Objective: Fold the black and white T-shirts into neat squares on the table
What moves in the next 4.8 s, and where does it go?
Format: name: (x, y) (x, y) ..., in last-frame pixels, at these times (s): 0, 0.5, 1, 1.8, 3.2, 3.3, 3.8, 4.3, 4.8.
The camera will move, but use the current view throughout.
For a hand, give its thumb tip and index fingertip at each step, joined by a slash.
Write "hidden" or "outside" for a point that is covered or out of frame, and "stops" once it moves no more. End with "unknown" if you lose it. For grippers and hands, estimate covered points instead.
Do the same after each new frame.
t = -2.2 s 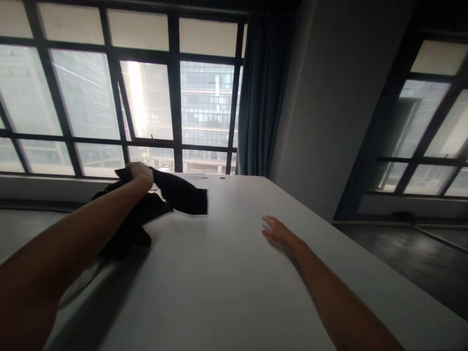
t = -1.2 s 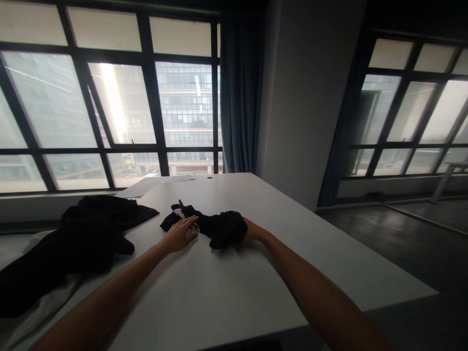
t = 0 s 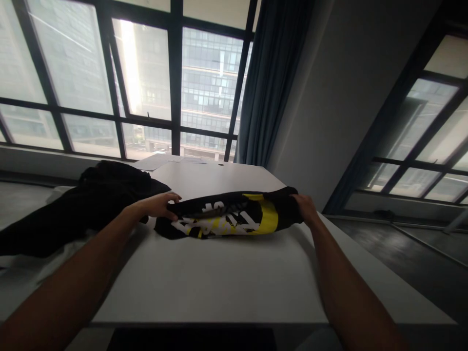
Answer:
black T-shirt with white and yellow print: (228, 215) (218, 209) (221, 192) (207, 238) (210, 234) (212, 231) (215, 220) (227, 217) (222, 224)
left hand: (178, 219)/(180, 209) (173, 166)/(169, 165) (160, 192)/(157, 190) (179, 204)/(176, 204) (175, 213)/(176, 199) (179, 203)/(179, 193) (189, 199)/(184, 191) (179, 228)/(183, 209) (167, 241)/(168, 240)
right hand: (287, 197)/(284, 201) (279, 183)/(279, 185) (285, 196)/(285, 196) (268, 208)/(269, 210) (263, 185)/(264, 180) (259, 186)/(261, 178) (249, 208)/(256, 199) (267, 233)/(264, 219) (281, 244)/(279, 242)

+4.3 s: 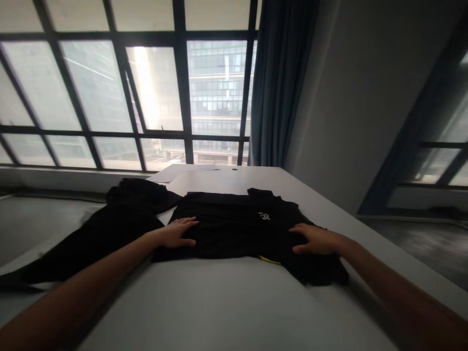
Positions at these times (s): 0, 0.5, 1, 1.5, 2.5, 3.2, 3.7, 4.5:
black T-shirt with white and yellow print: (234, 229) (228, 241) (214, 238) (221, 216) (228, 220) (227, 223) (230, 231) (226, 231)
left hand: (183, 246)/(187, 223) (169, 265)/(172, 262) (190, 209)/(187, 203) (195, 201)/(196, 197) (169, 233)/(170, 232) (158, 240)/(159, 238) (166, 228)/(165, 223) (161, 241)/(164, 226)
right hand: (279, 246)/(274, 229) (296, 260)/(294, 257) (246, 212)/(253, 204) (248, 202)/(250, 199) (292, 224)/(286, 224) (298, 233)/(302, 240) (297, 229)/(297, 225) (290, 223)/(291, 220)

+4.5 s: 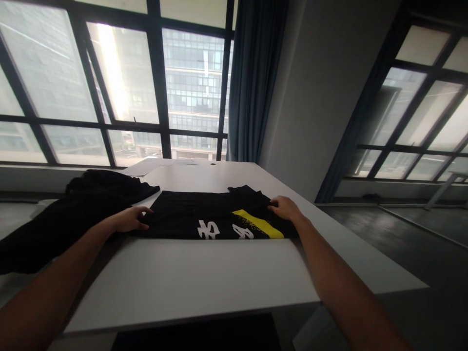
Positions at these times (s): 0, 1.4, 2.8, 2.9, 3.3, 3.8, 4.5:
left hand: (149, 226)/(152, 213) (160, 221)/(161, 213) (148, 219)/(151, 210) (144, 226)/(150, 214) (149, 220)/(150, 217) (159, 214)/(155, 216) (169, 220)/(170, 214)
right hand: (268, 207)/(269, 204) (271, 214)/(271, 208) (279, 210)/(278, 206) (279, 213)/(278, 208) (281, 211)/(278, 205) (260, 207)/(253, 203) (238, 211)/(240, 203)

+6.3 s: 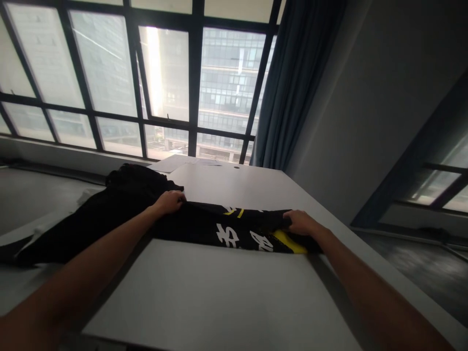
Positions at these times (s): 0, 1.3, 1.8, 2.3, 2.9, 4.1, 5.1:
black T-shirt with white and yellow print: (230, 227) (223, 221) (223, 219) (215, 218) (218, 220) (244, 242) (238, 242)
left hand: (181, 202)/(186, 203) (181, 219)/(181, 213) (180, 214)/(180, 217) (177, 215)/(177, 220) (194, 235)/(191, 241) (217, 264)/(225, 258) (218, 244)/(220, 242)
right hand: (285, 228)/(285, 225) (271, 225)/(276, 221) (258, 216)/(270, 213) (239, 202)/(249, 199) (243, 207)/(246, 201) (273, 255)/(262, 240) (264, 250)/(264, 250)

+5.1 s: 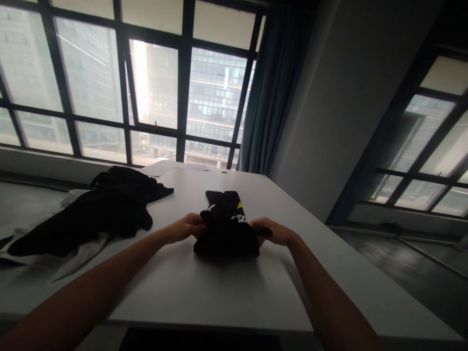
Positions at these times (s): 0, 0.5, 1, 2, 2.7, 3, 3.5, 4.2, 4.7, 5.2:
black T-shirt with white and yellow print: (226, 228) (227, 229) (227, 228) (229, 227) (223, 227) (222, 227) (222, 228) (221, 228) (235, 219) (320, 234)
left hand: (208, 230)/(210, 231) (206, 228)/(212, 214) (196, 238)/(208, 235) (203, 234)/(207, 238) (215, 231)/(216, 220) (214, 235)/(214, 222) (214, 219)/(213, 213) (200, 212)/(195, 206) (186, 217)/(187, 213) (188, 218)/(186, 212)
right hand: (247, 232)/(248, 235) (245, 233)/(241, 224) (255, 238)/(244, 230) (248, 234)/(243, 234) (226, 223)/(229, 213) (223, 228)/(225, 219) (220, 219)/(222, 212) (212, 220)/(215, 211) (213, 230)/(214, 218) (286, 220)/(295, 220)

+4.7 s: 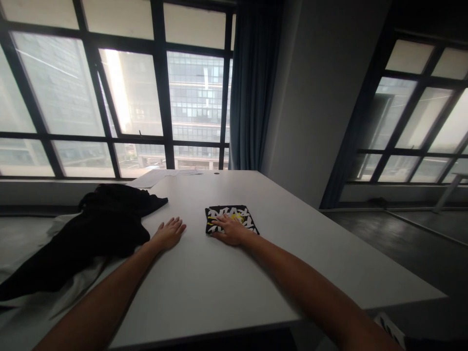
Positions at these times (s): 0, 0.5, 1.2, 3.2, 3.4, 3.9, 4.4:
black T-shirt with white and yellow print: (231, 221) (314, 222) (321, 221) stops
plain black T-shirt: (88, 237) (88, 237) (81, 235) (214, 245) (235, 259) (213, 233) (215, 237)
left hand: (184, 226)/(184, 222) (186, 227)/(183, 221) (148, 219)/(145, 214) (220, 248)/(224, 229) (230, 267)/(245, 243) (166, 224)/(166, 206) (159, 234)/(178, 225)
right hand: (212, 235)/(212, 222) (282, 213)/(290, 211) (253, 210)/(258, 209) (236, 221)/(227, 215) (248, 224)/(234, 210) (274, 214)/(266, 210) (273, 223)/(262, 220)

